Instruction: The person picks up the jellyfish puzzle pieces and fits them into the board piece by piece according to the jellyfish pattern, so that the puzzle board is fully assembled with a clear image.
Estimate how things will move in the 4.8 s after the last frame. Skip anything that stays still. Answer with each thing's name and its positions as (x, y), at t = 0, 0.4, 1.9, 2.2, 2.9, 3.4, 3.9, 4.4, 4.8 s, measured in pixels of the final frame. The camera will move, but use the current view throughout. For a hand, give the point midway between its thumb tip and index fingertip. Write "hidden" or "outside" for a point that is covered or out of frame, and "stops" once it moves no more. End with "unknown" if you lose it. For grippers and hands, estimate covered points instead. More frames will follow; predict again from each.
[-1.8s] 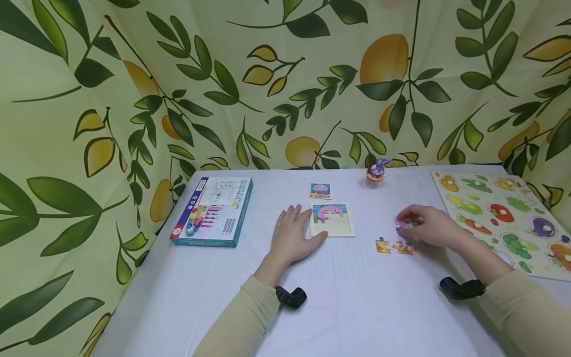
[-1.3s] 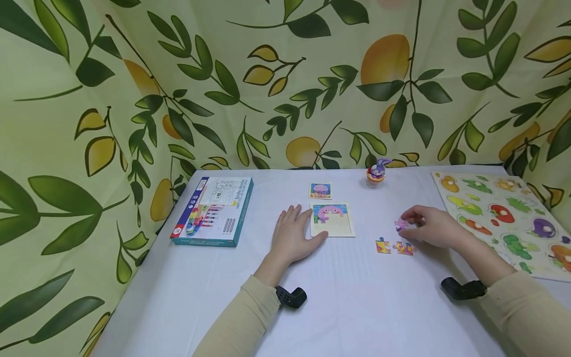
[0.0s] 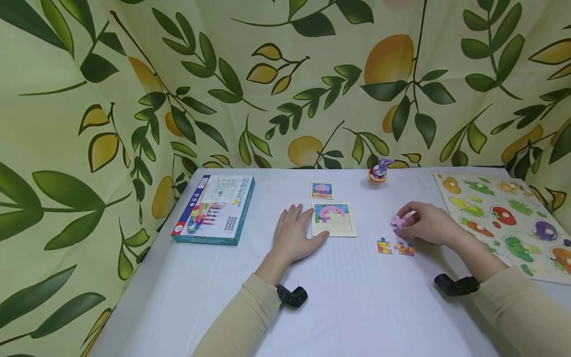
pink jigsaw piece: (398, 223) (391, 220) (347, 210) (342, 210) (334, 214) (332, 214) stops
right hand: (402, 227) (395, 226) (352, 213) (350, 212) (340, 217) stops

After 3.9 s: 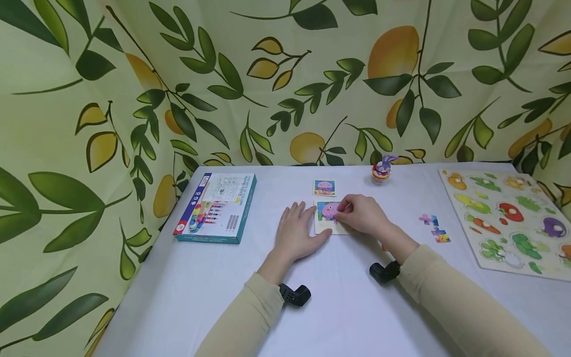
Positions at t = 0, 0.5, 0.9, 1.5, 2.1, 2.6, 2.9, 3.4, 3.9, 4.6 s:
right hand: (342, 215) (342, 215) (339, 214) (337, 215) (338, 216) (343, 215) (349, 213) (360, 212) (376, 216) (401, 216)

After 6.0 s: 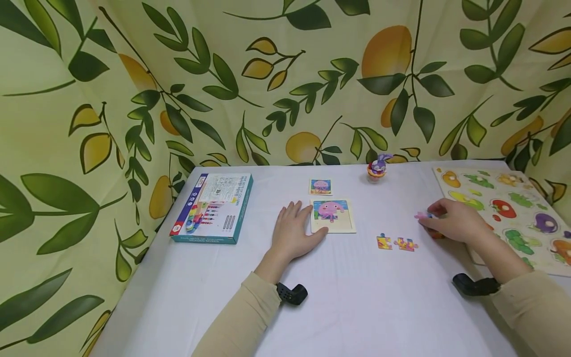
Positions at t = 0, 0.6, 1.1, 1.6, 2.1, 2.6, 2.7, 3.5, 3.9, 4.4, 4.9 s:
pink and blue jigsaw piece: (424, 216) (423, 217) (422, 215) (417, 214) (400, 213) (381, 214) (378, 214) (355, 213) (348, 213) stops
right hand: (433, 217) (434, 219) (429, 216) (423, 215) (407, 214) (388, 215) (384, 217) (362, 215) (353, 214) (348, 213) (347, 213)

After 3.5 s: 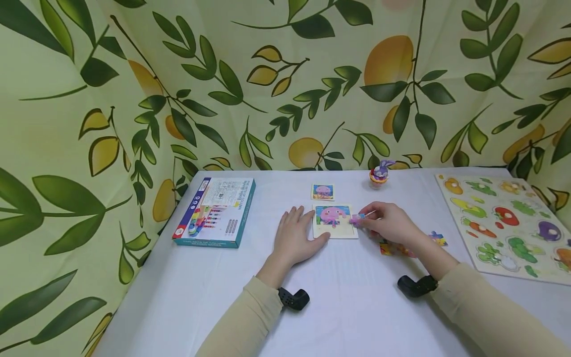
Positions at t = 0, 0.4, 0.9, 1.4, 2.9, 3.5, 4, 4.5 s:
pink and blue jigsaw piece: (357, 218) (350, 218) (347, 217) stops
right hand: (363, 220) (354, 219) (350, 218) (349, 218) (351, 220) (356, 219) (373, 225) (383, 238)

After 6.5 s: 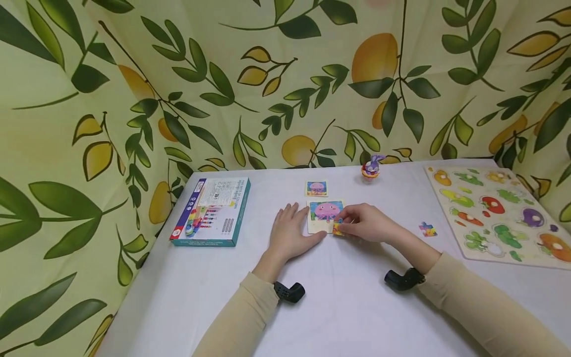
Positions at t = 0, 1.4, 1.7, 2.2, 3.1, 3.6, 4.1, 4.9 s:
yellow corner jigsaw piece: (338, 228) (321, 224) (319, 224) stops
right hand: (342, 227) (327, 220) (323, 220) (320, 221) (320, 226) (319, 227) (321, 230) (321, 222)

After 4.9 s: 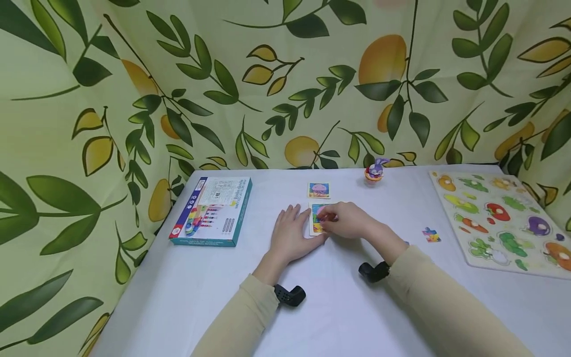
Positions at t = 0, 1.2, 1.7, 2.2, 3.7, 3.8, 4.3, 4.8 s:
orange and pink jigsaw piece: (405, 247) (405, 247) (405, 247) (400, 245) (390, 244) (386, 243) (369, 238) (356, 231)
right hand: (324, 224) (370, 229) (388, 233) (401, 244) (400, 248) (396, 247) (378, 240) (363, 231)

